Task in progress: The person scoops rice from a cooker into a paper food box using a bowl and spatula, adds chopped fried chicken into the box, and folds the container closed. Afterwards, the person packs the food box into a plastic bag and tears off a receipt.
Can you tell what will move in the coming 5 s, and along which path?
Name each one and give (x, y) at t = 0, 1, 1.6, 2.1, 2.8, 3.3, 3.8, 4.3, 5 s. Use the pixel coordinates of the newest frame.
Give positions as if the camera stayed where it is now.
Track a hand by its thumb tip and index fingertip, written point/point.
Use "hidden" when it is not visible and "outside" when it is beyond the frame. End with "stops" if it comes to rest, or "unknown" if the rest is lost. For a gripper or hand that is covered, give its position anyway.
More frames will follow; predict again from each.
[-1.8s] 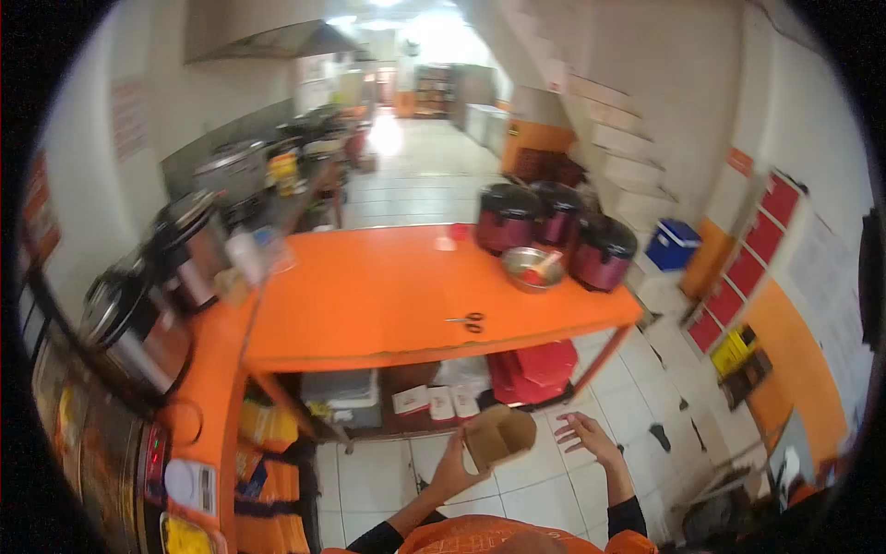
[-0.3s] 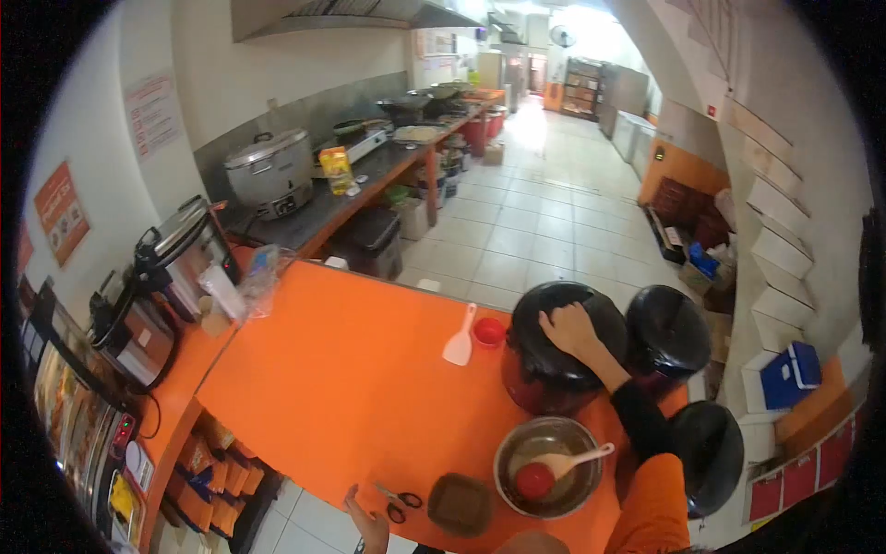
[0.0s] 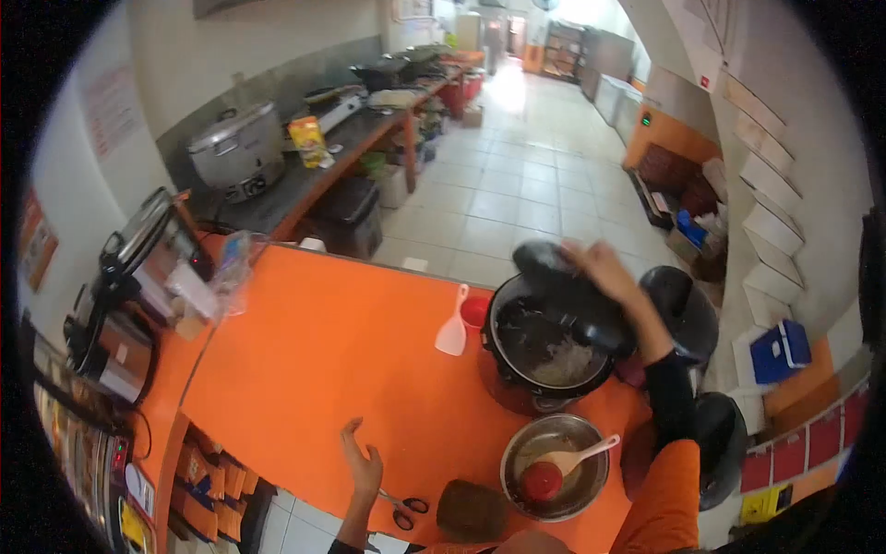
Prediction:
small red plastic bowl: (475, 312) (439, 307) (308, 376) (336, 400) (449, 357) (478, 325) (475, 321) (458, 322) (399, 351)
pale pink rice spatula: (454, 327) (454, 327) (415, 349) (374, 354) (592, 340) (557, 349) (530, 327) (533, 303) (557, 319)
black hinged rice cooker lid: (573, 294) (631, 232) stops
left hand: (369, 449)/(359, 424) (453, 326)/(426, 292) (324, 386)/(283, 370) (352, 406)/(324, 398) (464, 378)/(449, 364) (499, 342)/(477, 328) (484, 335)/(473, 333) (457, 335)/(445, 321) (396, 366)/(384, 349)
right hand: (571, 247)/(579, 264) (443, 229)/(452, 228) (428, 329)/(430, 324) (395, 344)/(383, 325) (586, 310)/(590, 310) (557, 331)/(559, 327) (546, 325)/(551, 320) (536, 320)/(535, 318) (576, 326)/(573, 322)

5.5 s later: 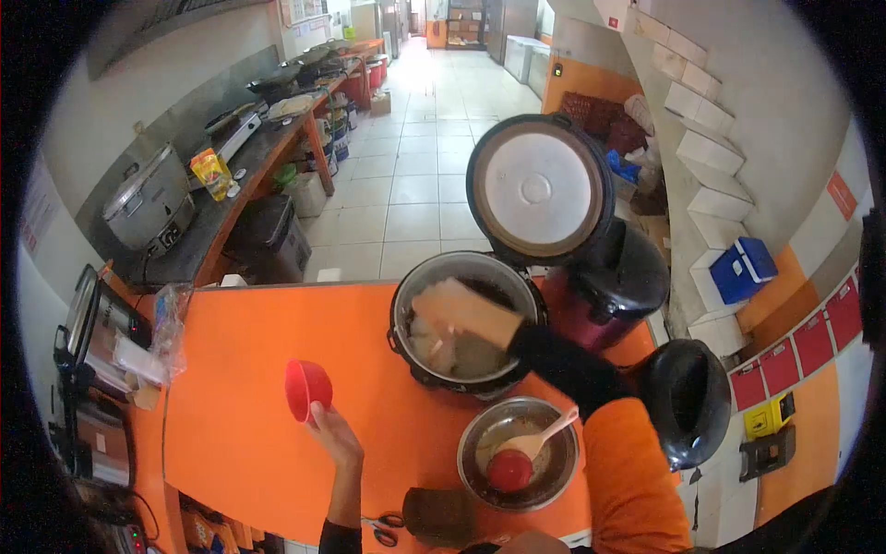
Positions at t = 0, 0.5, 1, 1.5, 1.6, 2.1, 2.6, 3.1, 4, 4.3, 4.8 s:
small red plastic bowl: (307, 391) (317, 389) (314, 395) (343, 358) (341, 350) (367, 326) (383, 329) (372, 304) (431, 298) (426, 310) (411, 323)
pale pink rice spatula: (439, 345) (450, 343) (461, 340) (454, 330) (459, 325) (480, 306) (445, 331) (475, 324) (444, 294) (502, 284) (494, 338)
left hand: (308, 407)/(300, 389) (324, 406)/(312, 388) (326, 402)/(309, 391) (362, 366)/(339, 354) (359, 363)/(333, 352) (391, 332)/(351, 323) (415, 332)/(360, 326) (404, 317)/(352, 292) (441, 315)/(416, 277) (433, 337)/(411, 288) (406, 349)/(373, 308)
right hand: (442, 335)/(442, 316) (424, 330)/(427, 318) (461, 341)/(465, 327) (449, 328)/(444, 313) (442, 335)/(435, 319) (477, 305)/(484, 301) (453, 336)/(451, 332) (479, 312)/(485, 318) (485, 324)/(472, 288) (503, 275)/(507, 270) (493, 329)/(497, 320)

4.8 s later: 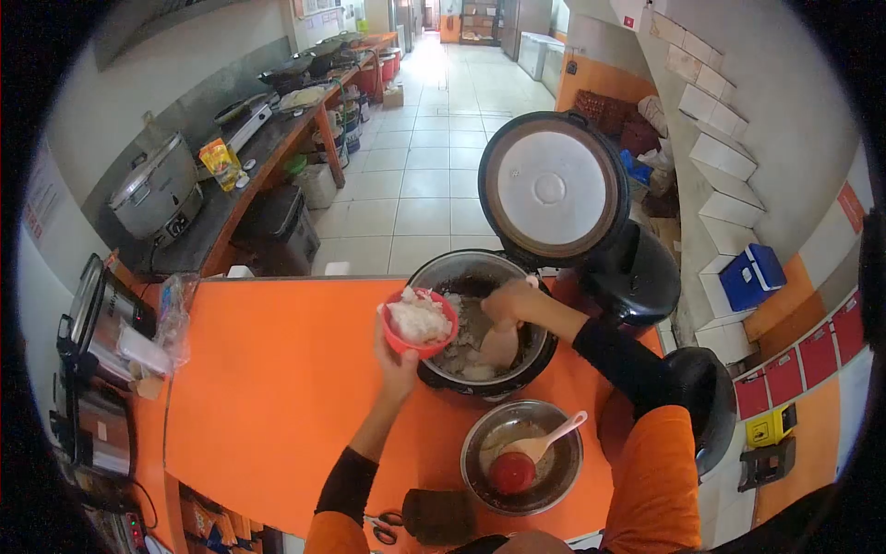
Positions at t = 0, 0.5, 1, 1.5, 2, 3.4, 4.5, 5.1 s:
small red plastic bowl: (419, 323) (416, 325) (408, 316) (413, 319) (411, 322) (450, 302) (404, 306) (470, 404)
pale pink rice spatula: (503, 339) (463, 347) (466, 305) (470, 325) (460, 353) (473, 305) (444, 330) (511, 313)
left hand: (413, 349)/(381, 306) (434, 355)/(377, 312) (417, 341)/(361, 315) (430, 350)/(372, 311) (423, 358)/(369, 317) (440, 290)/(435, 282) (361, 307)/(390, 286) (420, 418)/(443, 355)
right hand: (503, 330)/(506, 321) (464, 339)/(474, 336) (477, 301)/(481, 300) (480, 328)/(477, 320) (464, 344)/(467, 336) (496, 347)/(496, 313) (453, 324)/(460, 320) (526, 306)/(531, 322)

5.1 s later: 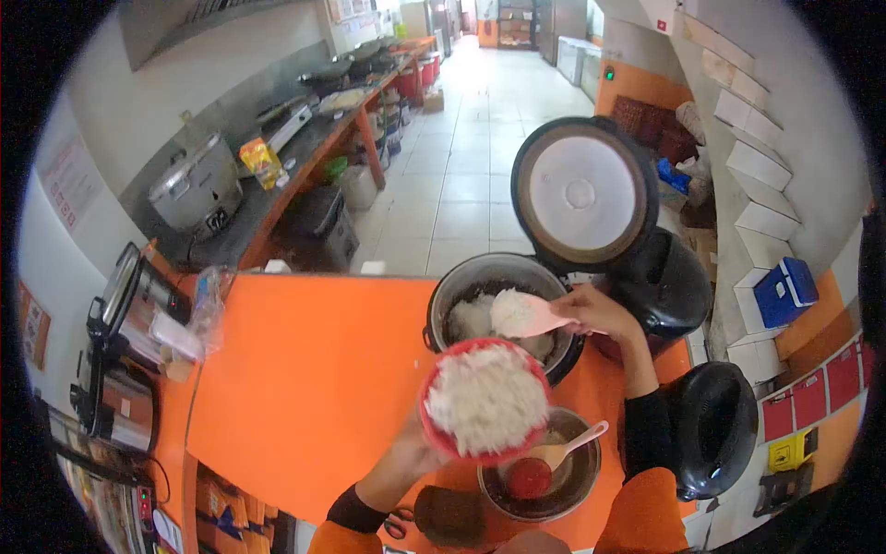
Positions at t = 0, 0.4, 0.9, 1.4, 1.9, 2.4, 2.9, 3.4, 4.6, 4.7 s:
small red plastic bowl: (485, 402) (476, 450) (460, 447) (461, 320) (474, 312) (471, 311) (478, 309) (467, 312) (468, 303) (461, 306)
pale pink rice spatula: (537, 317) (519, 312) (518, 308) (543, 273) (540, 306) (610, 286) (561, 316) (563, 325) (611, 325) (584, 326)
left hand: (432, 409)/(464, 353) (423, 485)/(462, 388) (403, 485)/(429, 396) (438, 352)/(432, 307) (468, 315)/(456, 288) (454, 338)/(438, 286) (487, 346)/(454, 286) (481, 350)/(447, 300) (481, 336)/(446, 303) (477, 338)/(439, 301)
right hand: (551, 310)/(557, 327) (544, 311)/(536, 319) (550, 304)/(548, 319) (571, 294)/(565, 286) (531, 352)/(524, 315) (567, 322)/(572, 284) (512, 354)/(523, 354) (507, 363)/(521, 359) (543, 335)/(539, 333) (525, 344)/(523, 345)

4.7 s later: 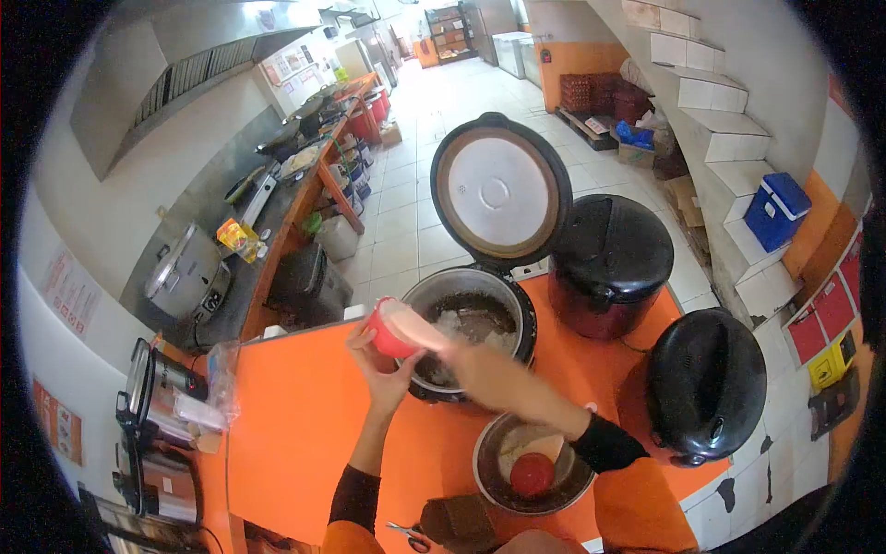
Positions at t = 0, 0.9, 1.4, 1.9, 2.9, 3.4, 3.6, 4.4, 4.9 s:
small red plastic bowl: (396, 330) (360, 513) outside hidden hidden hidden hidden hidden outside
pale pink rice spatula: (419, 330) (522, 153) (439, 372) (417, 446) stops
black hinged rice cooker lid: (500, 191) (489, 196) (454, 334) stops
left hand: (421, 354)/(373, 331) (329, 549)/(336, 500) outside unknown
right hand: (452, 351)/(459, 351) (531, 175)/(551, 166) (469, 392)/(476, 367) (428, 448)/(420, 430) unknown

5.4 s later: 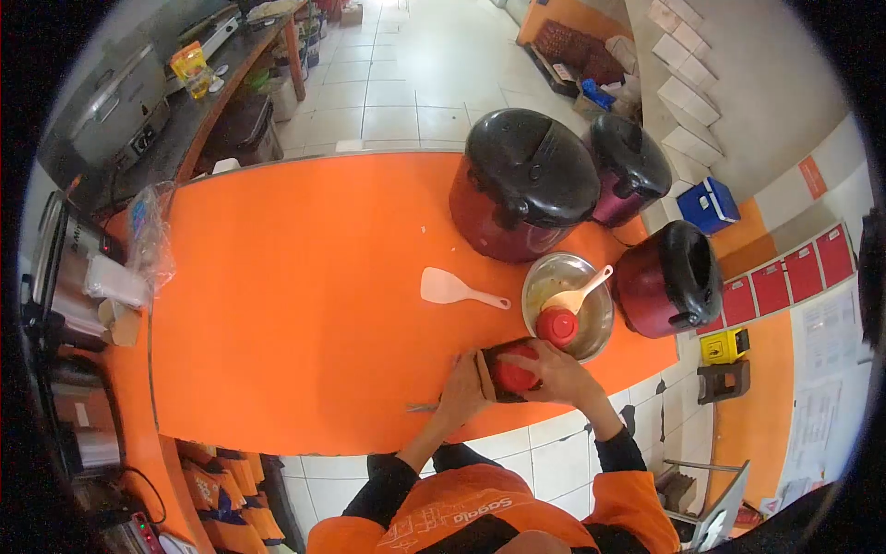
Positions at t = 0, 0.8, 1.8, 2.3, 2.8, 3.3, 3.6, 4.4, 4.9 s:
brown paper food box: (504, 373) (456, 394) (365, 439) (442, 546) (441, 541) (379, 497) (376, 481) stops
small red plastic bowl: (518, 368) (556, 355) (495, 373) stops
pale pink rice spatula: (457, 289) (457, 289) (451, 290) (457, 288) (636, 357) (427, 543) outside outside (494, 421)
left hand: (487, 376)/(478, 353) (459, 422)/(418, 379) (401, 467)/(380, 447) (404, 535)/(345, 515) (426, 548)/(354, 535) (428, 514)/(338, 523) (430, 506)/(338, 497) (432, 507)/(352, 484) (417, 508)/(345, 491)
right hand: (525, 393)/(507, 353) (573, 380)/(558, 337) (494, 304)/(491, 290) (500, 286)/(495, 283) (688, 391)/(674, 348) outside outside outside (605, 465)/(575, 426)

